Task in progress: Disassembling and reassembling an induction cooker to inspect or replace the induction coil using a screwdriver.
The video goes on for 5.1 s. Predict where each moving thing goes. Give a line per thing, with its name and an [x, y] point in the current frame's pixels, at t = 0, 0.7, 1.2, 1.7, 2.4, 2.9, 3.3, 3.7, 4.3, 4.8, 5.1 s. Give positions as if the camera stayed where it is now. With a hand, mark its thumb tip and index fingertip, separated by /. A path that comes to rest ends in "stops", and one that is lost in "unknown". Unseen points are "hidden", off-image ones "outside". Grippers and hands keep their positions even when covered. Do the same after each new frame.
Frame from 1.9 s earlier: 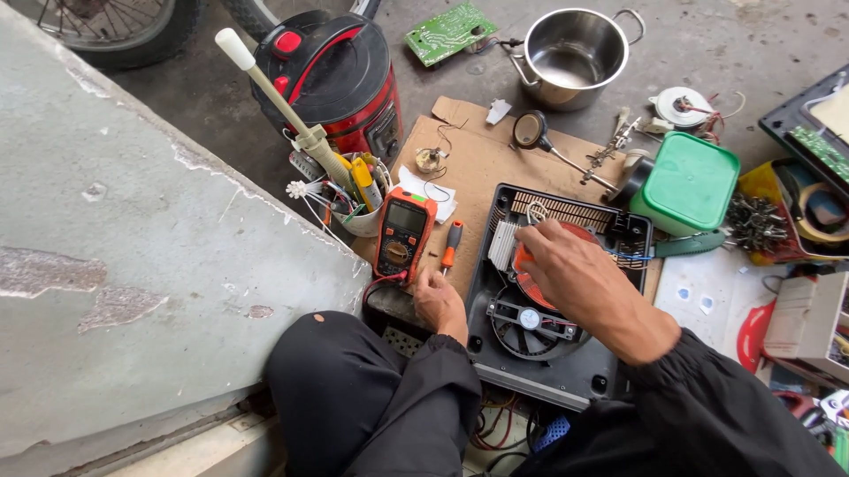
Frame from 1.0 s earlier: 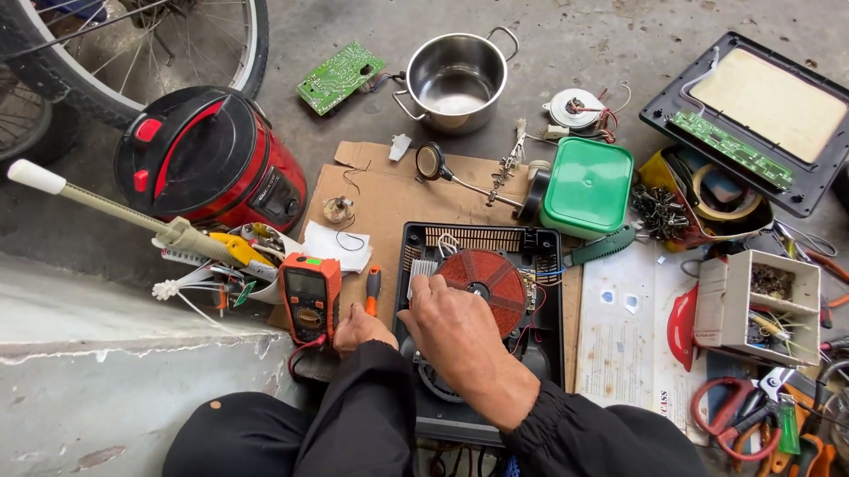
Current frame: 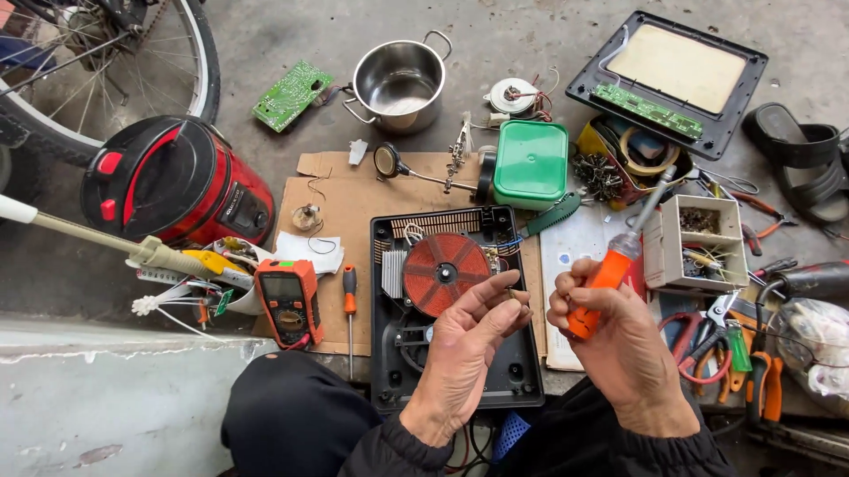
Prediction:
large orange-handled screwdriver: [617, 262] [633, 278] [660, 281] [659, 282] [657, 286] [652, 286] [654, 292] [625, 266] [574, 305] [569, 305] [572, 315]
small dark screw: hidden [563, 300] [583, 294] [589, 290] [592, 294] [589, 294] [589, 295] hidden hidden hidden hidden
left hand: [512, 307]/[518, 277] [553, 314]/[550, 252] [574, 311]/[568, 260] [583, 303]/[581, 280] [585, 307]/[588, 296] [579, 302]/[583, 299] [576, 301]/[582, 302] [450, 316]/[450, 312] [480, 277]/[489, 281] [579, 208]/[577, 211] [591, 210]/[587, 210]
right hand: [580, 294]/[574, 264] [579, 305]/[578, 289] [605, 300]/[610, 284] [611, 295]/[618, 283] [611, 292]/[614, 284] [612, 292]/[613, 283] [613, 298]/[614, 288] [599, 266]/[598, 294] [569, 322]/[595, 304] [567, 324]/[587, 302] [563, 330]/[582, 306]

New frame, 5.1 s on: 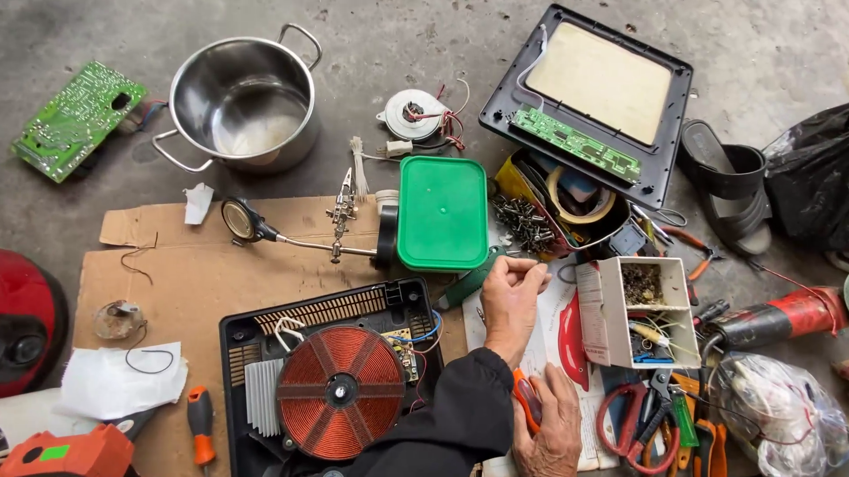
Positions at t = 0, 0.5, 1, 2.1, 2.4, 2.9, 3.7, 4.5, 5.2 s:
large orange-handled screwdriver: [523, 388] [526, 392] [526, 391] [525, 375] [526, 375] [528, 378] [528, 375] [526, 373] [535, 361]
small dark screw: hidden hidden hidden [532, 316] [517, 343] [515, 343] hidden hidden hidden
left hand: [540, 271]/[535, 269] [552, 250]/[545, 249] [552, 234]/[551, 238] [517, 325]/[524, 321] [516, 327]/[527, 323] [506, 330]/[521, 322] [508, 333]/[515, 330] [510, 331]/[513, 326] [498, 356]/[498, 346]
right hand: [513, 408]/[534, 378] [517, 412]/[536, 379] [515, 408]/[538, 381] [523, 402]/[544, 375] [525, 400]/[546, 374] [525, 400]/[545, 373] [526, 400]/[545, 373] [525, 401]/[545, 373] [533, 396]/[555, 374]

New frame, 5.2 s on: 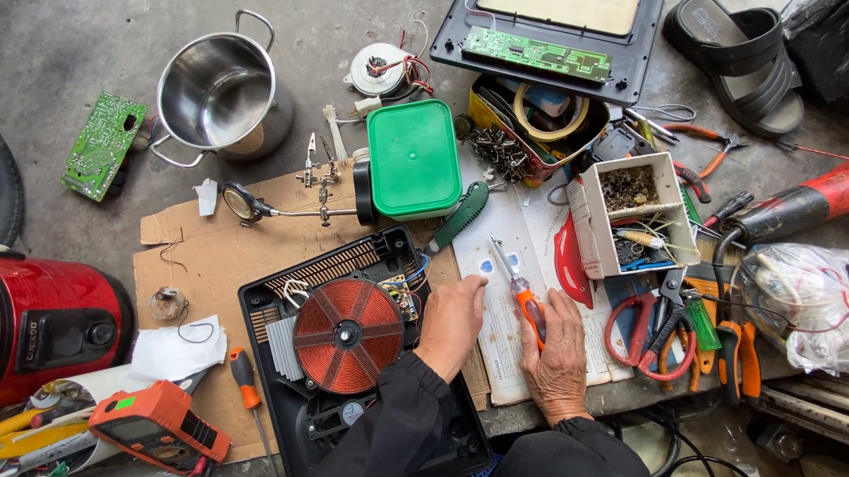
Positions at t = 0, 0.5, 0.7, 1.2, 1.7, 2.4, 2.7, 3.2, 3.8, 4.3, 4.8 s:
large orange-handled screwdriver: [523, 293] [528, 287] [531, 286] [534, 286] [536, 285] [537, 294] [621, 282] [487, 405] [465, 468] [384, 371] [372, 299]
left hand: [481, 292]/[482, 283] [449, 257]/[460, 245] [462, 264]/[471, 245] [453, 285]/[447, 288] [448, 296]/[443, 304] [467, 337]/[473, 322] [411, 324]/[424, 319] [369, 348]/[391, 330] [360, 400]/[382, 383] [371, 306]/[382, 294] [374, 286]/[381, 272]
right hand: [525, 326]/[543, 301] [530, 323]/[548, 297] [532, 322]/[550, 297] [534, 321]/[553, 299] [535, 321]/[555, 299] [541, 328]/[556, 306] [621, 336]/[627, 308] [520, 466]/[519, 410] outside/[488, 472] [404, 397]/[417, 363] [384, 319]/[382, 292]

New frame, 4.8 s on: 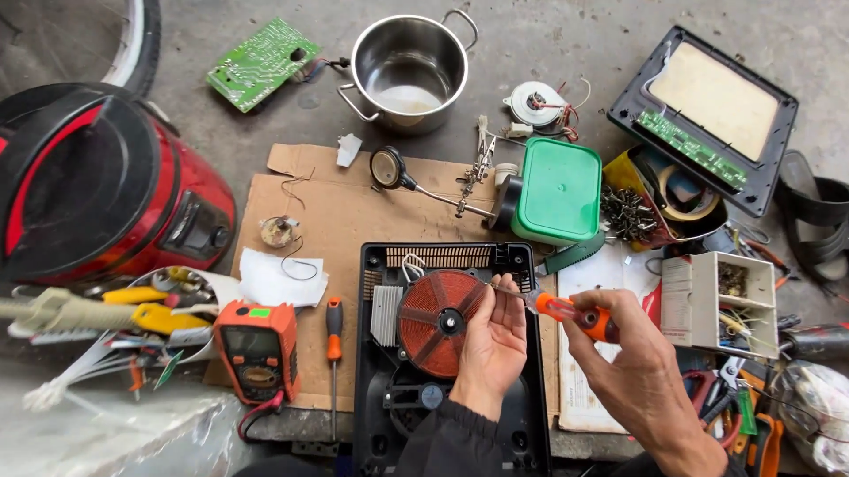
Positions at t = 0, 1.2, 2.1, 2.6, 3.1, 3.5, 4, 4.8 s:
large orange-handled screwdriver: [557, 307] [526, 278] [523, 266] [506, 253] [510, 254] [505, 251] [508, 246] [514, 238]
left hand: [487, 292]/[496, 281] [474, 277]/[485, 268] [462, 271]/[473, 259] [469, 275]/[480, 269] [470, 275]/[482, 268] [465, 275]/[477, 265] stops
right hand: [565, 329]/[573, 305] [535, 302]/[539, 275] [518, 275]/[527, 258] [492, 263]/[498, 229] [504, 255]/[506, 213] [506, 253]/[498, 212] [499, 244]/[514, 241] [497, 247]/[516, 228]

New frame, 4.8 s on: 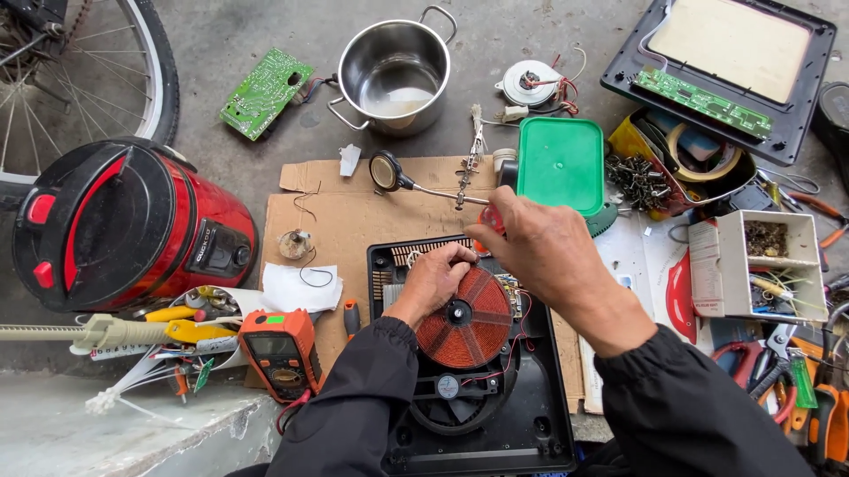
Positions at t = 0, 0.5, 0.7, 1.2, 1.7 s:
right hand: [473, 234]/[490, 213] [468, 236]/[494, 227] [476, 241]/[481, 224] [472, 233]/[503, 225] [472, 233]/[521, 243]

